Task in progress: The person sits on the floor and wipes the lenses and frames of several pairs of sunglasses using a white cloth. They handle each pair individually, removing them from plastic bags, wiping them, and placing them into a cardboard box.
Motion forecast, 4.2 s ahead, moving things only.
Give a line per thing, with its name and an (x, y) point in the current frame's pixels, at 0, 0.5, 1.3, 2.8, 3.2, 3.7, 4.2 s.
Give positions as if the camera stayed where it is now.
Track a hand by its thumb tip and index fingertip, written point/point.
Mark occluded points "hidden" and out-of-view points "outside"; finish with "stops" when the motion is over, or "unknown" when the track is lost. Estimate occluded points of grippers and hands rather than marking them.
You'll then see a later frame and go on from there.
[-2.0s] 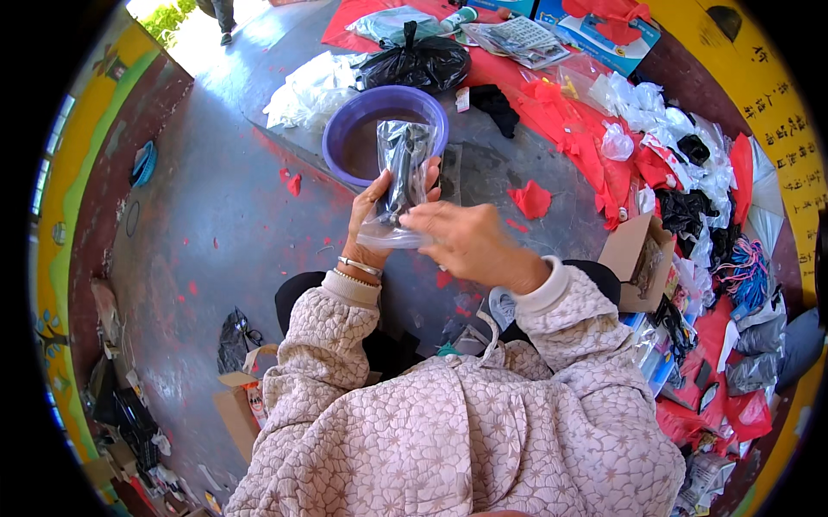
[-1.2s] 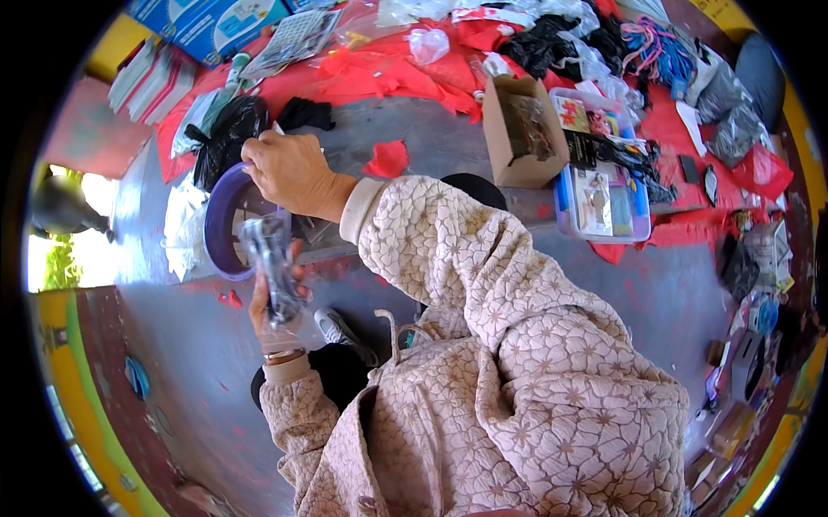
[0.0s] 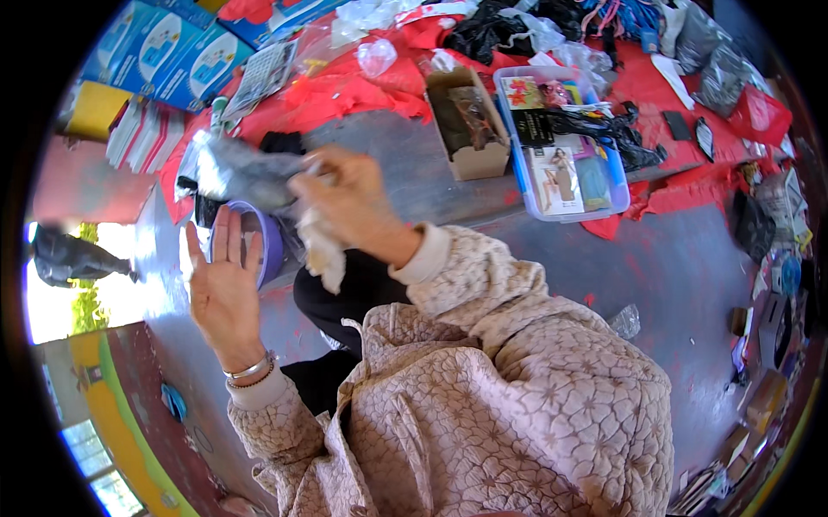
dark sunglasses in clear plastic bag: (248, 173) (481, 122) (467, 117) (464, 116) (482, 117) (468, 116) (471, 116)
white cloth: (322, 252) (484, 178) (508, 189) (501, 156) (531, 163) (513, 161) (522, 217)
left hand: (192, 263)/(197, 217) (274, 257)/(287, 225) (287, 271)/(297, 254) (230, 323)/(232, 307) (224, 322)/(226, 307) (230, 325)/(234, 308) (235, 350)/(236, 331)
right hand: (296, 182)/(301, 170) (495, 132)/(498, 138) (475, 142)/(493, 143) (470, 123)/(463, 108) (509, 124)/(497, 107) (487, 120)/(472, 105) (504, 177)/(496, 157)

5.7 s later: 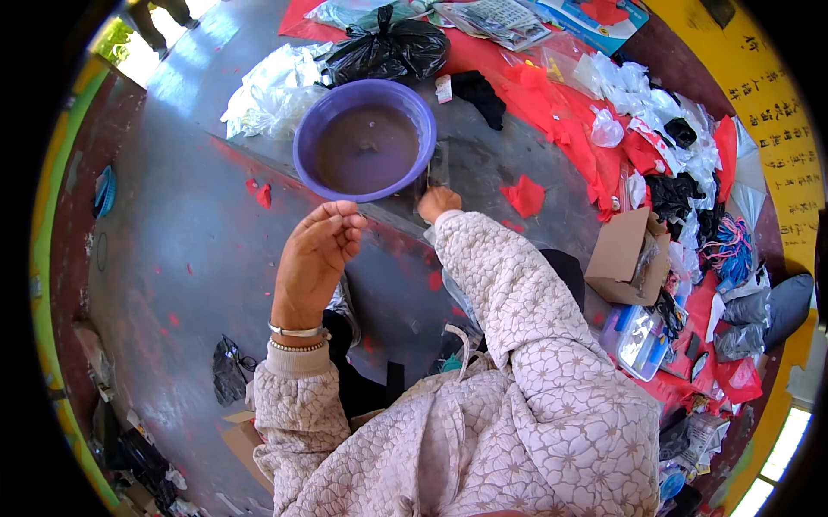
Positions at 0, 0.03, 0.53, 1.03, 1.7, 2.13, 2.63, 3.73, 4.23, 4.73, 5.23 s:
white cloth: (431, 234) (431, 235) (463, 211) (488, 245) (452, 287) (438, 246) (418, 190) (441, 210) (428, 221) (428, 258) (441, 234)
yellow-lens sunglasses in clear plastic bag: (437, 168) (438, 169) (465, 160) (463, 130) (357, 222) (400, 275) (407, 278) (336, 221) (321, 213) (318, 213) (350, 199)
left hand: (333, 214)/(346, 205) (334, 214)/(347, 206) (350, 207)/(363, 199) (348, 196)/(374, 190) (368, 222)/(372, 186) (418, 261)/(418, 224) (409, 252)/(409, 223) (298, 202)/(318, 186) (279, 206)/(301, 184) (274, 207)/(291, 181) (283, 201)/(294, 171)
right hand: (416, 196)/(426, 196) (419, 197)/(428, 197) (458, 181)/(462, 183) (489, 185)/(475, 185) (408, 248)/(405, 253) (382, 211)/(370, 197) (374, 217)/(371, 205) (446, 209)/(437, 199) (432, 220)/(433, 214) (417, 215)/(408, 219) (431, 196)/(418, 199)

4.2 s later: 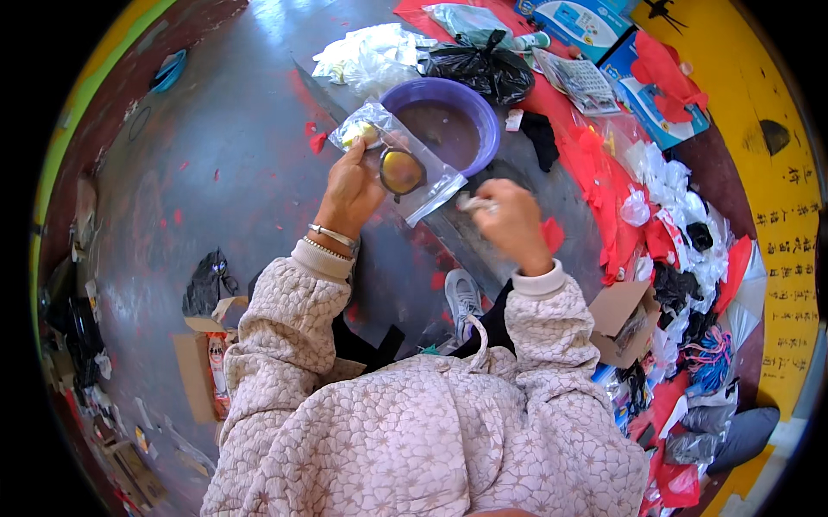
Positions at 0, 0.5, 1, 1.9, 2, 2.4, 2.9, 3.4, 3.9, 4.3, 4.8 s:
white cloth: (475, 203) (465, 230) (479, 220) (478, 223) (479, 223) (471, 213) (453, 209) (446, 234) (456, 235) (491, 185) (499, 159)
yellow-lens sunglasses in clear plastic bag: (392, 158) (390, 155) (425, 154) (434, 161) (432, 161) (448, 166) (385, 156) (384, 153) (396, 155) (421, 192) (435, 218)
left hand: (357, 137)/(384, 129) (355, 135)/(378, 122) (372, 129)/(389, 114) (397, 141)/(395, 120) (394, 142)/(393, 123) (385, 141)/(404, 173) (372, 132)/(401, 123) (364, 127)/(394, 112) (389, 136)/(406, 118) (417, 158)/(438, 144) (435, 181)/(460, 185)
right hand: (478, 203)/(480, 199) (471, 191)/(462, 192) (483, 186)/(472, 184) (481, 182)/(476, 182) (481, 180)/(477, 180) (473, 190)/(471, 186) (437, 232)/(435, 223) (446, 185)/(439, 191) (456, 198)/(455, 209) (494, 167)/(496, 160) (501, 135)/(504, 129)

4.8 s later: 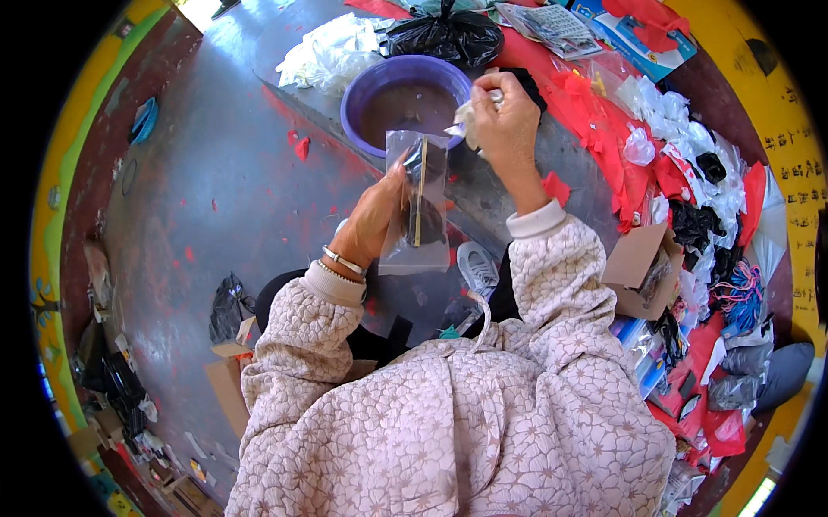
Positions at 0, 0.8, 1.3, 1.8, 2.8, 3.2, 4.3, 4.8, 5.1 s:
white cloth: (470, 123) (443, 154) (427, 148) (483, 133) (396, 167) (412, 202) (433, 221) (477, 192) (501, 158)
yellow-lens sunglasses in clear plastic bag: (415, 200) (403, 188) (413, 209) (404, 190) (396, 193) (367, 166) (357, 151) (389, 160) (399, 151)
left hand: (405, 163)/(436, 160) (378, 150)/(420, 147) (421, 186)/(435, 165) (390, 159)/(415, 145) (370, 151)/(407, 149) (342, 142)/(376, 128) (306, 134)/(354, 105) (340, 138)/(366, 125) (359, 140)/(370, 130)
right hand: (465, 97)/(467, 90) (441, 139)/(442, 129) (426, 135)/(425, 122) (477, 102)/(480, 98) (392, 170)/(408, 144) (419, 190)/(424, 187) (407, 186)/(399, 197) (454, 174)/(455, 179) (489, 128)/(491, 136)

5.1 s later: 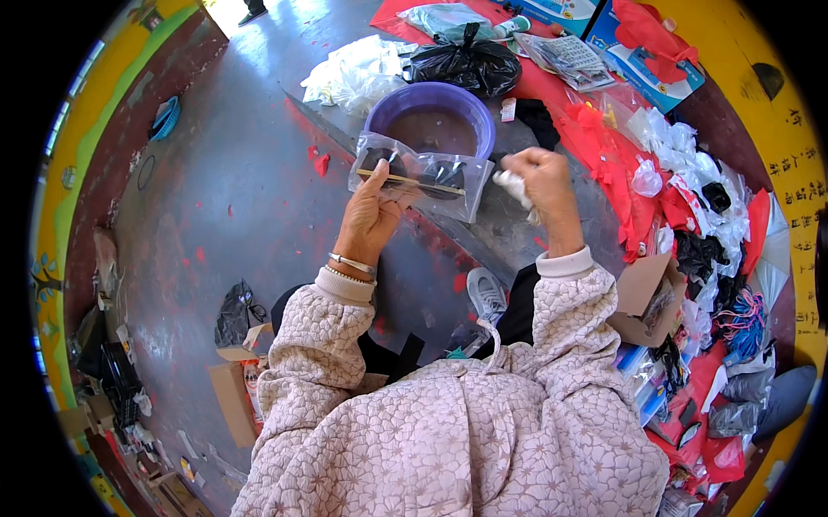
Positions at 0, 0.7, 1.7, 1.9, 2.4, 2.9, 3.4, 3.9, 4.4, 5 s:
white cloth: (515, 189) hidden (499, 229) (500, 228) (522, 194) (524, 157) (489, 211) (489, 232) (485, 181) (472, 186)
yellow-lens sunglasses in clear plastic bag: (420, 177) (437, 175) (417, 187) (432, 200) (439, 193) (438, 191) (449, 174) (435, 217) (434, 214) (416, 203)
left hand: (384, 163)/(394, 155) (378, 169)/(401, 168) (327, 164)/(392, 160) (380, 179)/(407, 178) (385, 178)/(416, 179) (383, 180)/(417, 178) (388, 195)/(431, 178) (419, 208)/(450, 200) (430, 193)/(450, 190) (406, 185)/(429, 174)
right hand: (505, 159)/(507, 167) (410, 195)/(410, 184) (485, 176)/(479, 181) (486, 178)/(489, 185) (519, 149)/(518, 156) (522, 137)/(522, 135) (473, 169)/(469, 173) (465, 194)/(459, 200) (490, 144)/(486, 147) (470, 169)/(468, 165)

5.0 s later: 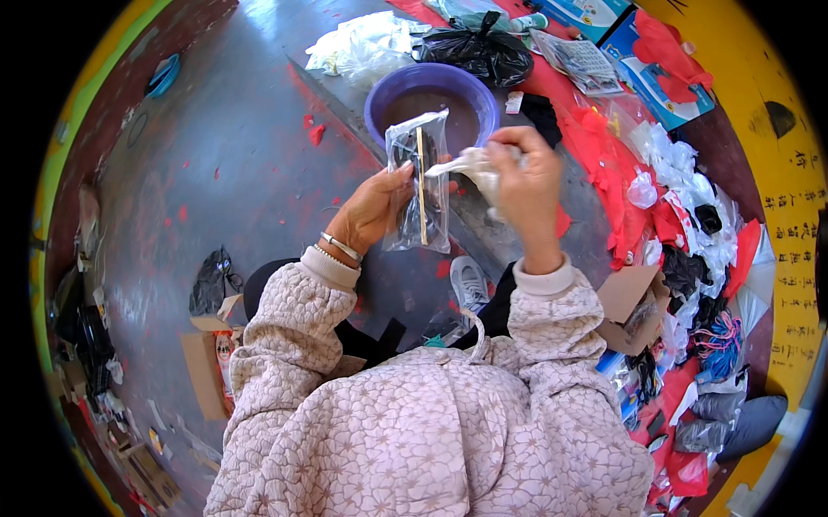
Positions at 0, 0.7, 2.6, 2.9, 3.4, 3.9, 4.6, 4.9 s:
white cloth: (480, 172) (491, 190) (478, 226) (480, 218) (475, 227) (479, 226) (477, 226) (469, 229)
yellow-lens sunglasses in clear plastic bag: (418, 182) (436, 196) (422, 207) (427, 202) (447, 200) (444, 200) (441, 200) (437, 203)
left hand: (411, 162)/(434, 154) (436, 186)/(440, 151) (434, 182)/(439, 185) (442, 172)/(439, 168) (459, 198)/(449, 204) (443, 188)/(452, 194) (444, 191)/(456, 192) (444, 198)/(446, 202)
right hand: (481, 154)/(479, 150) (469, 145)/(466, 151) (448, 172)/(448, 185) (456, 175)/(455, 181) (451, 174)/(447, 190) (450, 170)/(449, 185) (449, 176)/(448, 184) (438, 182)/(439, 192)

